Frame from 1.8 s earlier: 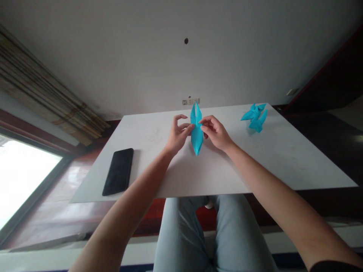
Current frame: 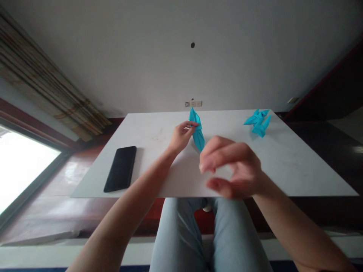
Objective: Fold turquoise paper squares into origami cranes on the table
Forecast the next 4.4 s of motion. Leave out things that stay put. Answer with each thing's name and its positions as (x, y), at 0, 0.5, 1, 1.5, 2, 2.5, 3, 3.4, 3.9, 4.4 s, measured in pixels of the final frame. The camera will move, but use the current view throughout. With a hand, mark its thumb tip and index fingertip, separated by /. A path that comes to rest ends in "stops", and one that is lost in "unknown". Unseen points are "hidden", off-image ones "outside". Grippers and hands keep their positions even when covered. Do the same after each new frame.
turquoise paper crane: (197, 130) (196, 133) (198, 129) (196, 129) (196, 129) (197, 129) (201, 125) (200, 121) stops
left hand: (198, 126)/(197, 127) (198, 127)/(197, 127) (203, 132)/(197, 124) (203, 131)/(200, 125) (198, 124)/(195, 125) (198, 124)/(193, 123) (200, 127)/(190, 123) (198, 125)/(193, 127) (202, 128)/(197, 130) (199, 125)/(194, 128)

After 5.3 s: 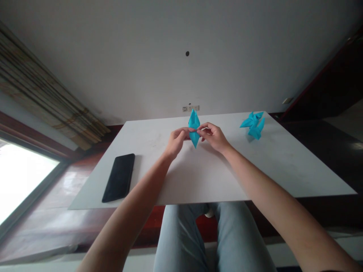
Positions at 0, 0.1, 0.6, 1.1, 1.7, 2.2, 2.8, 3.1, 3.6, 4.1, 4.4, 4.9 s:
turquoise paper crane: (194, 128) (195, 130) (195, 129) (196, 129) (197, 131) (194, 137) (193, 137) (197, 133) (199, 136) stops
left hand: (192, 128)/(193, 132) (195, 130)/(192, 130) (195, 129)/(194, 131) (196, 133)/(188, 127) (197, 134)/(192, 133) (193, 129)/(191, 132) (185, 122)/(186, 125) (198, 134)/(196, 138) (199, 134)/(195, 142) (198, 132)/(194, 140) (199, 135)/(193, 141) (196, 134)/(193, 134)
right hand: (196, 131)/(198, 129) (196, 132)/(200, 125) (194, 132)/(196, 131) (194, 133)/(199, 127) (195, 132)/(200, 125) (192, 137)/(195, 137) (192, 137)/(195, 137) (199, 128)/(201, 127) (206, 128)/(205, 121) (205, 122)/(208, 123) (204, 122)/(206, 121) (202, 127)/(207, 131)

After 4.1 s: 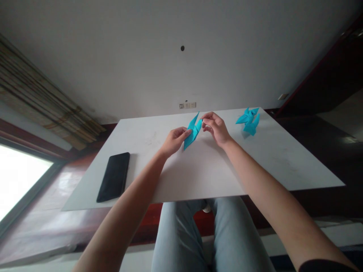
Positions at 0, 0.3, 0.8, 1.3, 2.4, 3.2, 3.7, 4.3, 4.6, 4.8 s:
turquoise paper crane: (193, 131) (194, 133) (195, 131) (224, 122) (230, 126) stops
turquoise paper crane: (251, 127) (251, 127) (251, 127) hidden (260, 132) (207, 143) (205, 142) (202, 147) (199, 151) (197, 152)
left hand: (193, 129)/(190, 137) (194, 133)/(189, 139) (192, 131)/(189, 131) (186, 128)/(186, 130) (187, 137)/(187, 134) (207, 145)/(201, 146) (199, 138)/(193, 139) (205, 146)/(192, 138) (201, 140)/(194, 140) (195, 138)/(192, 142)
right hand: (200, 119)/(204, 120) (199, 119)/(201, 118) (197, 124)/(203, 128) (227, 116)/(228, 115) (250, 131)/(254, 129) (206, 146)/(214, 136) (203, 142)/(207, 142) (205, 144)/(204, 146) (201, 150)/(203, 144) (199, 151)/(202, 144)

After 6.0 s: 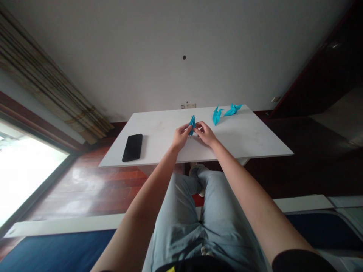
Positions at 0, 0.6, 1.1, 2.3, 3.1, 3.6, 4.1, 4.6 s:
left hand: (193, 126)/(193, 125) (194, 126)/(190, 127) (193, 125)/(187, 127) (197, 126)/(193, 128) (186, 128)/(183, 125) (194, 125)/(192, 124) (187, 120)/(186, 127) (190, 123)/(191, 131)
right hand: (192, 129)/(195, 128) (196, 128)/(198, 126) (196, 127)/(198, 128) (194, 131)/(196, 129) (200, 123)/(204, 123) (198, 124)/(201, 124) (195, 127)/(197, 125) (193, 128)/(196, 125)

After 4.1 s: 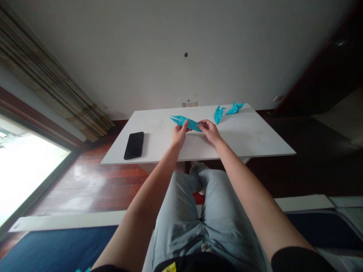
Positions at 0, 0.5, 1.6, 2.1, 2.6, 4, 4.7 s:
turquoise paper crane: (188, 123) (195, 128) (195, 129) (200, 124) (198, 125) stops
left hand: (189, 118)/(188, 125) (192, 121)/(192, 130) (196, 125)/(189, 126) (203, 130)/(196, 132) (197, 129)/(190, 123) (194, 128)/(193, 122) (192, 125)/(191, 123)

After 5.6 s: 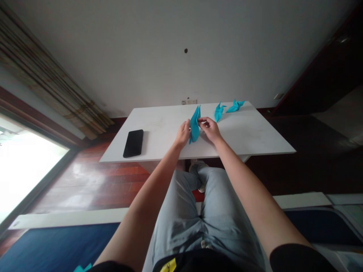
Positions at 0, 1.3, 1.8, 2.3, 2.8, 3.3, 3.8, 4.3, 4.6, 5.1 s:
turquoise paper crane: (195, 125) (195, 128) (193, 129) (196, 128) (193, 126) (195, 125) (193, 122) (193, 123) (190, 123) (187, 122)
left hand: (189, 118)/(194, 126) (194, 126)/(193, 124) (193, 125)/(190, 123) (196, 129)/(191, 124) (190, 122)/(186, 121) (194, 125)/(189, 125) (188, 121)/(185, 124) (188, 119)/(185, 122) (184, 117)/(182, 120) (179, 116)/(179, 121)
right hand: (197, 123)/(198, 121) (198, 128)/(200, 126) (198, 128)/(199, 127) (201, 124)/(202, 124) (197, 125)/(202, 123) (199, 121)/(201, 120) (198, 121)/(201, 117) (202, 121)/(200, 123) (197, 125)/(196, 123) (196, 131)/(193, 118)

